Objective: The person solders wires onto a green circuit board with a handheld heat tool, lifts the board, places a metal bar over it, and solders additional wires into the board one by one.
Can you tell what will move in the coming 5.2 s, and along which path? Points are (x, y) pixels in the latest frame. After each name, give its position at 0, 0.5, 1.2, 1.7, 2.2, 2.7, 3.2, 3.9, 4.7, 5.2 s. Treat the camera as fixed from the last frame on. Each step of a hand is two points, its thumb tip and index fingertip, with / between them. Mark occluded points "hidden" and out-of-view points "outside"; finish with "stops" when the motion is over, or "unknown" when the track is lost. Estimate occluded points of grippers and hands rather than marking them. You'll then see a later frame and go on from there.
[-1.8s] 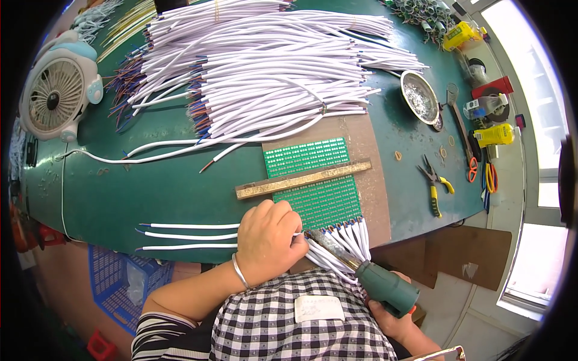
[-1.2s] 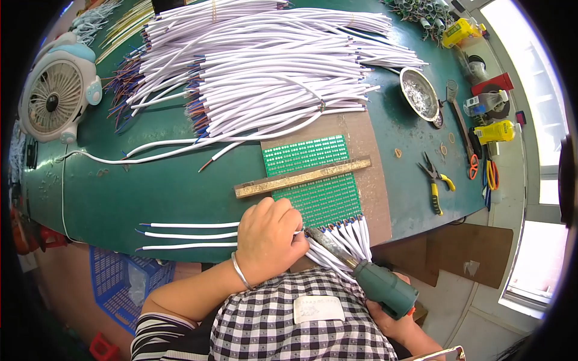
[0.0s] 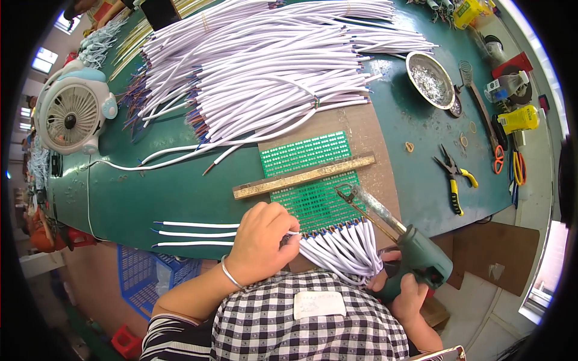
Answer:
green soldering gun: (418, 253) (415, 236) (424, 236) (444, 243) (447, 243) (428, 277) (420, 289) (407, 278) (409, 264) (405, 272)
left hand: (294, 237)/(291, 232) (284, 244)/(294, 240) (285, 250)/(293, 243) (363, 88)/(361, 81) unknown
right hand: (407, 274)/(389, 254) (411, 254)/(389, 236) (422, 252)/(405, 230) (439, 257)/(428, 233) (443, 259)/(432, 235) (419, 302)/(397, 270) (407, 310)/(389, 280) (390, 298)/(385, 283) (400, 287)/(396, 266) (393, 296)/(398, 271)

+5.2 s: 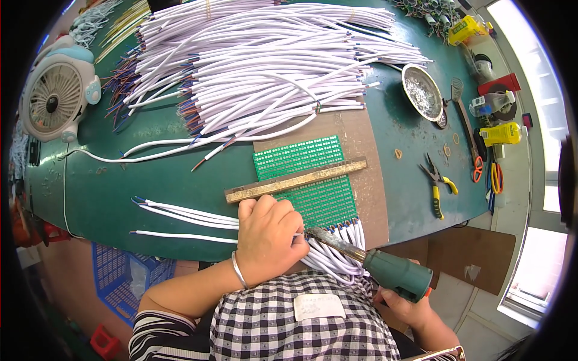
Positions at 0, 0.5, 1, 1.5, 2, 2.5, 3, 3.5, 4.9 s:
green soldering gun: (391, 271) (418, 260) (411, 266) (413, 261) (412, 264) (407, 269) (393, 280) (386, 279) (400, 276)
white wire: (219, 218) (220, 218) (220, 217) (222, 216) (222, 217) (218, 231) stops
left hand: (294, 236)/(294, 234) (294, 235)/(294, 234) (292, 237)/(294, 234) (290, 244)/(304, 238) (287, 246)/(300, 240) (293, 237)/(296, 231) stops
right hand: (380, 294)/(384, 270) (411, 284)/(396, 255) (402, 290)/(387, 262) (408, 282)/(391, 256) (406, 286)/(389, 259) (399, 290)/(387, 262) (377, 299)/(372, 282) (371, 298)/(367, 283) (389, 294)/(371, 272)

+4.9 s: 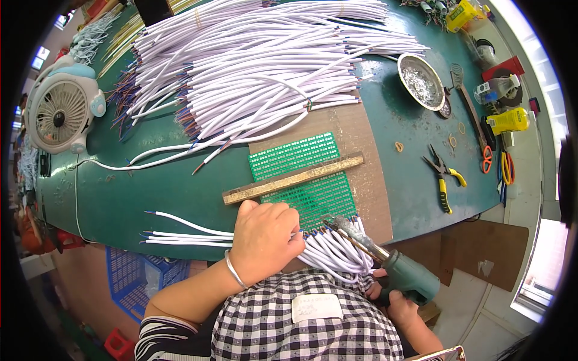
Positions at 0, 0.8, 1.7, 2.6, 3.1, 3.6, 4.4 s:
green soldering gun: (406, 274) (408, 226) (399, 224) stops
white wire: (221, 233) (215, 232) (228, 188) (228, 188) (216, 200) (219, 262) (218, 258)
left hand: (295, 233)/(289, 234) (284, 242)/(293, 230) (282, 235)/(286, 229) (282, 233)/(283, 220) (271, 248)/(280, 217) (269, 257)/(275, 236) (291, 240)/(292, 234)
right hand: (392, 294)/(376, 270) (410, 242)/(385, 226) (400, 239)/(379, 222) (400, 238)/(381, 220) (403, 235)/(374, 224) (404, 234)/(369, 227) (398, 239)/(378, 221)

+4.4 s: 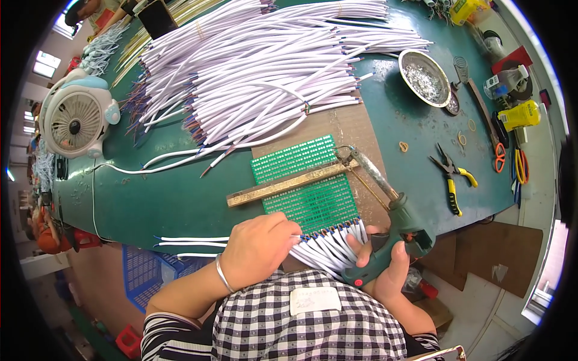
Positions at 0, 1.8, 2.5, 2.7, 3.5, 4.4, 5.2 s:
green soldering gun: (406, 225) hidden (435, 235) (440, 235) (449, 230) (423, 275) (417, 284)
white wire: (221, 255) (211, 258) (247, 263) (247, 263) (247, 263) hidden hidden
left hand: (293, 241)/(294, 235) (285, 248)/(289, 240) (312, 82)/(308, 78) (327, 82)/(324, 78) unknown

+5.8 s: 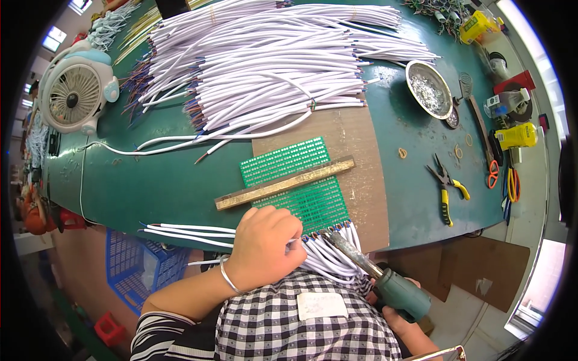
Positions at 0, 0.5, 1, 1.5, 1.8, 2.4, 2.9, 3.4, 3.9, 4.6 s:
green soldering gun: (398, 292) (393, 296) (390, 292) (388, 291) (387, 291) (405, 288) (399, 226) (402, 226) stops
white wire: (224, 230) (229, 227) (230, 225) (230, 225) (230, 225) (231, 225) (234, 225) (224, 212) (253, 172) (255, 167)
left hand: (292, 242)/(291, 239) (300, 237)/(297, 236) (302, 234)/(299, 234) (302, 235)/(299, 234) (303, 234)/(300, 234) (302, 235)/(299, 234) (301, 235)/(299, 234) (284, 234)/(294, 227) (294, 217)/(299, 210) (292, 253)/(298, 237)
right hand: (378, 306)/(374, 291) (370, 308)/(372, 290) (371, 302)/(368, 289) (370, 301)/(367, 292) (370, 299)/(367, 294) (378, 299)/(373, 286) (394, 250)/(375, 227) (399, 245)/(376, 227) (401, 245)/(379, 228) (403, 245)/(384, 224)

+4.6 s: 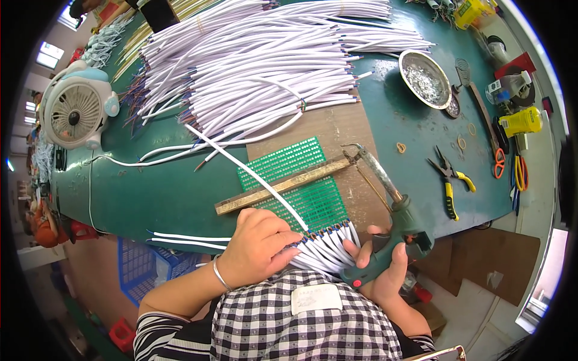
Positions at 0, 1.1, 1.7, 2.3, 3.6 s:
green soldering gun: (406, 226) (414, 230) (430, 235) (417, 272) (401, 282)
white wire: hidden hidden (336, 33) (222, 237) (226, 230)
left hand: (293, 254)/(298, 238) (307, 187)/(310, 178) unknown
right hand: (405, 243)/(386, 222) (415, 244)/(396, 226) (427, 248)/(412, 232) (406, 295)/(387, 269) (383, 300)/(387, 281)

